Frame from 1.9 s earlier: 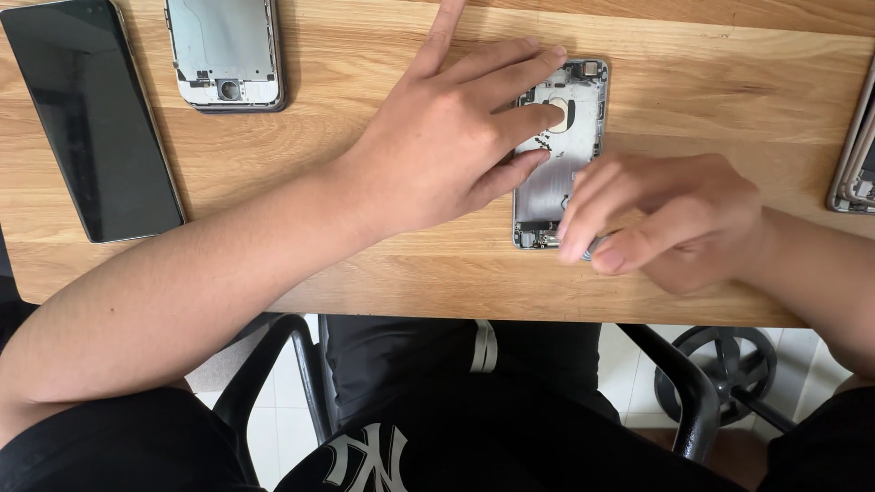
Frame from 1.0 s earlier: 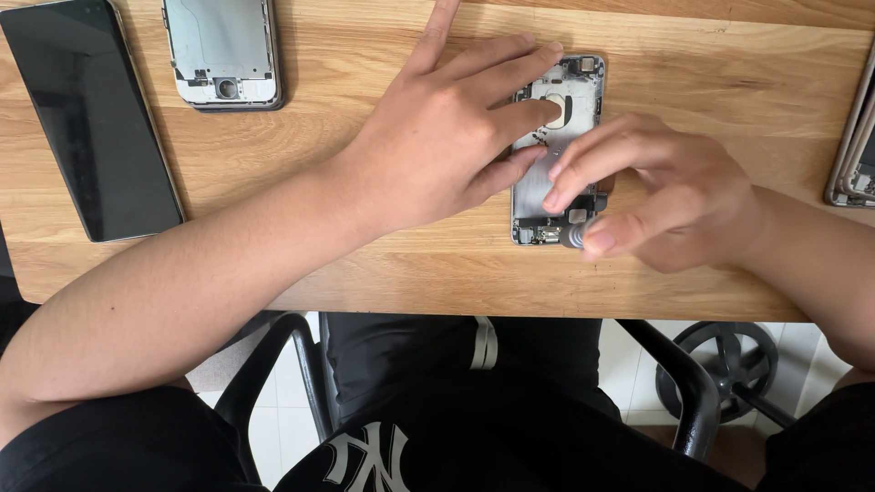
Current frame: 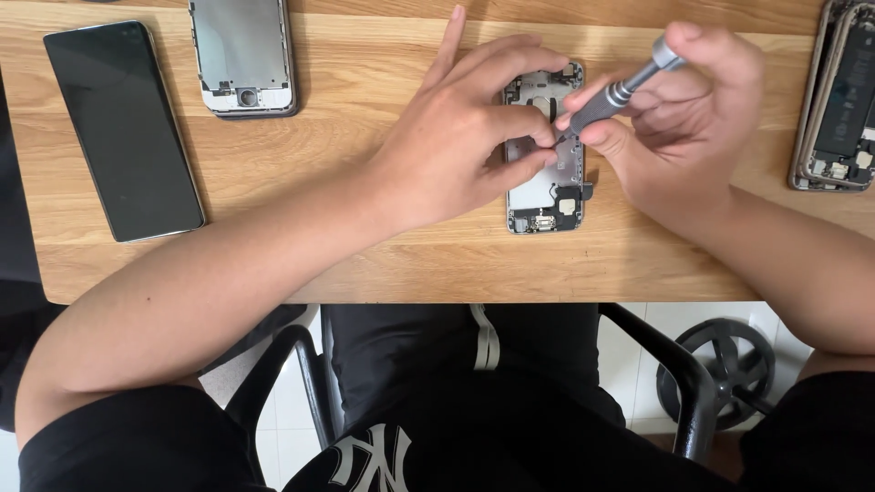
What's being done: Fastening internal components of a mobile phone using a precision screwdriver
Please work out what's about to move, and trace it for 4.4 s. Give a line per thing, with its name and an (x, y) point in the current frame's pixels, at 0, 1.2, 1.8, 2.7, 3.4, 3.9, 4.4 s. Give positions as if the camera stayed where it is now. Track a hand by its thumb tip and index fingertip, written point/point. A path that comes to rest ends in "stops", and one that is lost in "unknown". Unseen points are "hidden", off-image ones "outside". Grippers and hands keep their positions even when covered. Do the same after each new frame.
gray precision screwdriver: (615, 96) (590, 97) (623, 92) (634, 94) (623, 114) (583, 204) (566, 216)
left hand: (553, 165)/(547, 155) (523, 105)/(542, 79) (555, 174)/(557, 152) (555, 169)/(559, 159) (561, 172)/(560, 160) (532, 145)/(549, 119) (521, 145)/(536, 124)
right hand: (581, 132)/(673, 42) (569, 129)/(630, 59) (594, 124)/(688, 39) (602, 127)/(712, 41) (589, 140)/(692, 81) (616, 210)/(575, 208) (549, 244)/(580, 222)

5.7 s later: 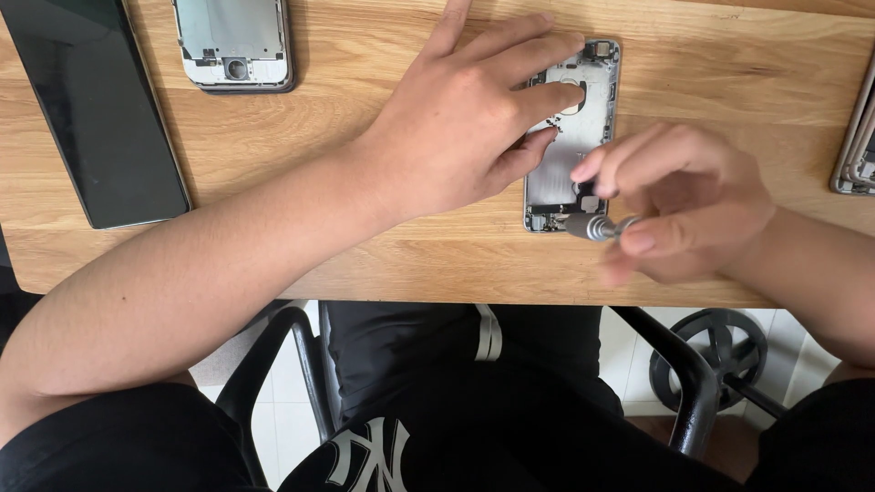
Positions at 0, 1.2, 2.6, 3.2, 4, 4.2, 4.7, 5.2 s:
gray precision screwdriver: (596, 227) (580, 220) (652, 44) (670, 85) (668, 86) (670, 89) (618, 205) (606, 217)
left hand: (545, 141)/(571, 104) (551, 137)/(577, 106) (540, 107)/(568, 86) (580, 135)/(579, 123) (578, 136)/(581, 125) (581, 156)/(597, 103) (558, 208)/(606, 78) (553, 214)/(601, 79)
right hand: (603, 277)/(618, 239) (584, 204)/(580, 222) (606, 72)/outside (619, 110)/(769, 55) (613, 114)/(764, 48) (614, 111)/(760, 53) (648, 218)/(596, 201) (606, 232)/(616, 216)

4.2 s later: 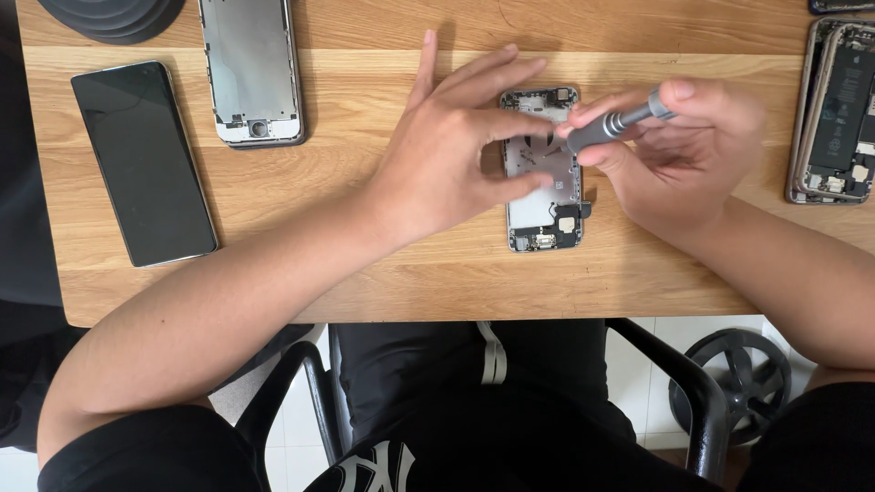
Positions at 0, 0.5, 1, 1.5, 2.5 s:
gray precision screwdriver: (611, 124) (591, 224) (577, 234) (577, 240) (605, 250)
left hand: (552, 183)/(559, 138) (537, 229)/(566, 118) (533, 234)/(563, 119) (534, 230)/(566, 139) (535, 233)/(566, 142)
right hand: (574, 144)/(668, 95) (618, 233)/(572, 221) (580, 247)/(584, 232) (598, 284)/(589, 243) (628, 273)/(580, 251)

